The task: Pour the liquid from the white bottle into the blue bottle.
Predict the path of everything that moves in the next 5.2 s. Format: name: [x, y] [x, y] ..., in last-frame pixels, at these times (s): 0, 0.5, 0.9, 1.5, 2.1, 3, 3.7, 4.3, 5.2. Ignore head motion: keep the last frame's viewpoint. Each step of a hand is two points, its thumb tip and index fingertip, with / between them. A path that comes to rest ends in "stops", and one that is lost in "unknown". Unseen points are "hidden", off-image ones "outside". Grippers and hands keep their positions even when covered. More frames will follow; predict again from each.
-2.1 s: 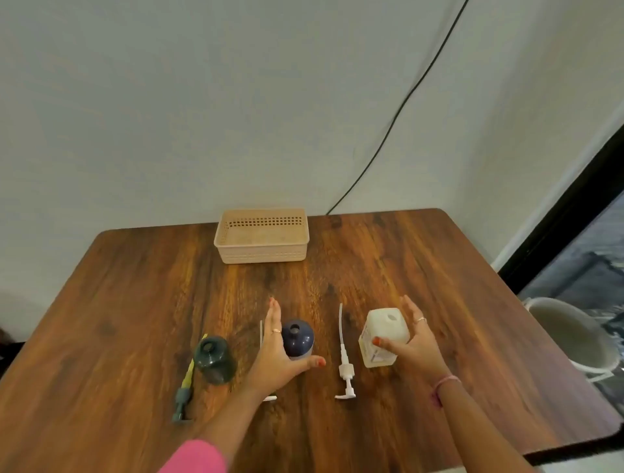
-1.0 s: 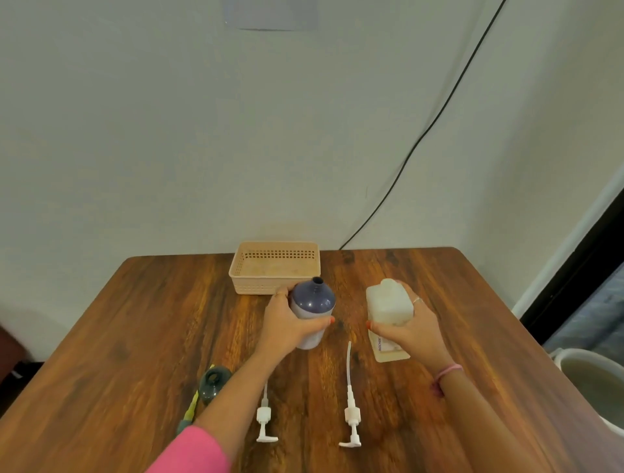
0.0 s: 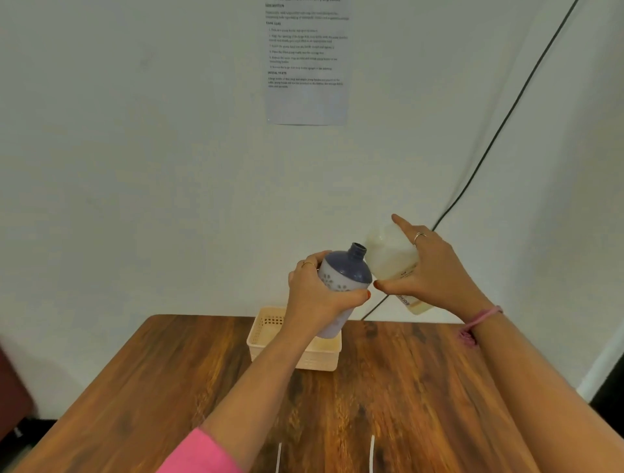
white square plastic bottle: [397, 264] [392, 250] [392, 248] [392, 245] stops
right hand: [376, 285]/[393, 215] [379, 281]/[389, 208] [383, 278]/[388, 205] [385, 276]/[388, 201] [384, 277]/[387, 203] [386, 277]/[381, 203] stops

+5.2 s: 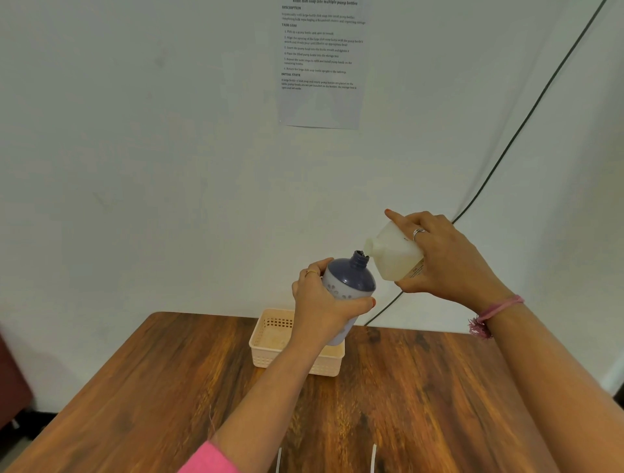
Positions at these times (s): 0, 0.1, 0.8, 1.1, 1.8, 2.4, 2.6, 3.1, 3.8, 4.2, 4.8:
white square plastic bottle: [400, 253] [399, 252] [396, 254] [396, 254] [398, 257] [400, 258] [401, 259] [403, 268] [413, 320] [419, 379] [424, 466]
blue-topped patterned bottle: [347, 290] [346, 290] [345, 291] [345, 291] [347, 294] [349, 296] [349, 297] [352, 303] [347, 344] [340, 403] outside
left hand: [373, 301]/[335, 260] [371, 300]/[333, 260] [371, 302]/[333, 261] [370, 302]/[333, 261] [373, 305]/[335, 263] [375, 307]/[337, 265] [375, 308]/[338, 265] [379, 315]/[340, 270] [370, 354]/[336, 307] [361, 421]/[334, 365] outside/[320, 445]
right hand: [399, 284]/[391, 211] [398, 284]/[390, 211] [396, 284]/[388, 212] [396, 286]/[387, 212] [398, 287]/[390, 215] [402, 287]/[392, 216] [402, 288]/[392, 217] [401, 297]/[396, 225] [393, 339]/[411, 273] [401, 400]/[419, 336] outside/[427, 423]

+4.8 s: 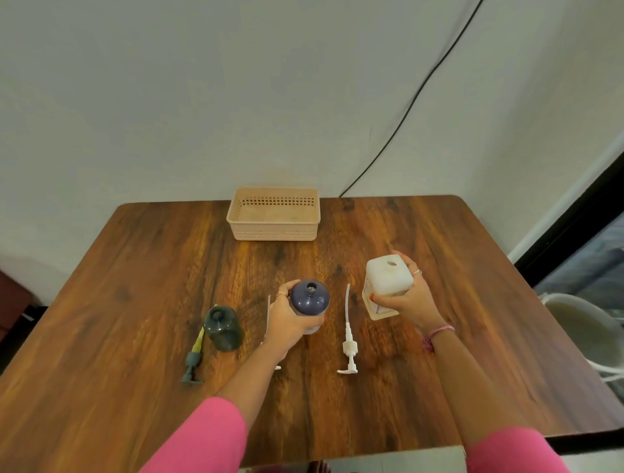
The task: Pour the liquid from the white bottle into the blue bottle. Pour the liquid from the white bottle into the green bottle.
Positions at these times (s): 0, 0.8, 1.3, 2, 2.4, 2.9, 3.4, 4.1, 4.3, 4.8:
white square plastic bottle: [387, 286] [391, 310] [390, 311] [396, 282] [398, 213] [392, 117] [386, 96] [383, 84] [384, 81] [383, 79]
green translucent bottle: [223, 329] [223, 329] [223, 329] [243, 286] [305, 216] [331, 156] [328, 136] [325, 132] stops
left hand: [327, 318]/[301, 284] [324, 333]/[291, 295] [246, 319]/[214, 285] [268, 290]/[236, 262] [331, 225]/[298, 190] [358, 170]/[318, 128] [357, 151]/[312, 106] stops
right hand: [371, 301]/[392, 257] [378, 324]/[395, 286] [378, 324]/[395, 286] [383, 289]/[399, 249] [377, 222]/[395, 170] [376, 154]/[388, 67] [373, 137]/[371, 40] [378, 129]/[368, 27] [378, 126]/[367, 26] [381, 122]/[364, 24]

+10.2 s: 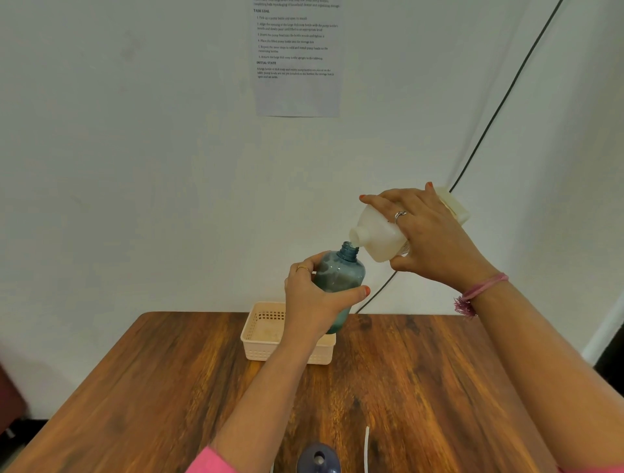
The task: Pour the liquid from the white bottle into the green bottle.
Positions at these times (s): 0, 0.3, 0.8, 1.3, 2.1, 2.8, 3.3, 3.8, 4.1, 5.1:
white square plastic bottle: [387, 232] [387, 233] [388, 233] [389, 233] [391, 236] [387, 243] [374, 257] [366, 267] [373, 303] [357, 391]
green translucent bottle: [338, 282] [339, 282] [340, 282] [342, 283] [346, 286] [340, 290] [329, 298] [307, 305] [279, 328] [221, 454]
left hand: [370, 290]/[330, 252] [369, 290]/[329, 252] [369, 291]/[330, 253] [372, 291]/[333, 253] [376, 294]/[337, 256] [371, 298]/[330, 260] [360, 306]/[319, 268] [336, 312]/[296, 275] [304, 341]/[271, 303] [244, 469]/[218, 433]
right hand: [390, 261]/[366, 196] [390, 261]/[366, 197] [390, 261]/[367, 196] [394, 261]/[368, 198] [394, 265]/[369, 202] [389, 272]/[370, 205] [371, 290]/[365, 217] [354, 299]/[364, 227] [350, 317]/[376, 254] [339, 404]/[369, 348]

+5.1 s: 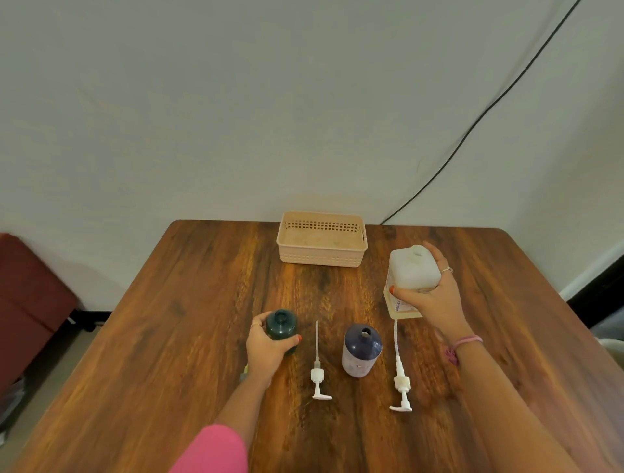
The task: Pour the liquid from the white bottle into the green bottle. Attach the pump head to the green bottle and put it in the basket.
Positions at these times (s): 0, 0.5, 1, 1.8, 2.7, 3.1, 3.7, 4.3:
white square plastic bottle: [411, 279] [423, 298] [444, 323] [455, 345] [446, 342] stops
green translucent bottle: [282, 329] [277, 334] [277, 342] [277, 342] [277, 342] [277, 342] [277, 342] [284, 306]
green pump head with yellow tube: [244, 375] [244, 375] [244, 375] [244, 375] [242, 351] [253, 307] [299, 273] [332, 212]
left hand: [301, 339]/[274, 315] [298, 345]/[268, 323] [300, 370]/[262, 346] [277, 379]/[245, 357] [251, 348]/[246, 352] [257, 328]/[253, 325] [279, 359]/[259, 317] [302, 323]/[286, 293]
right hand: [390, 291]/[421, 245] [403, 306]/[436, 266] [426, 330]/[461, 297] [439, 355]/[478, 324] [310, 327]/[303, 298] [260, 337]/[235, 316] [292, 288]/[288, 257] [323, 219]/[328, 201]

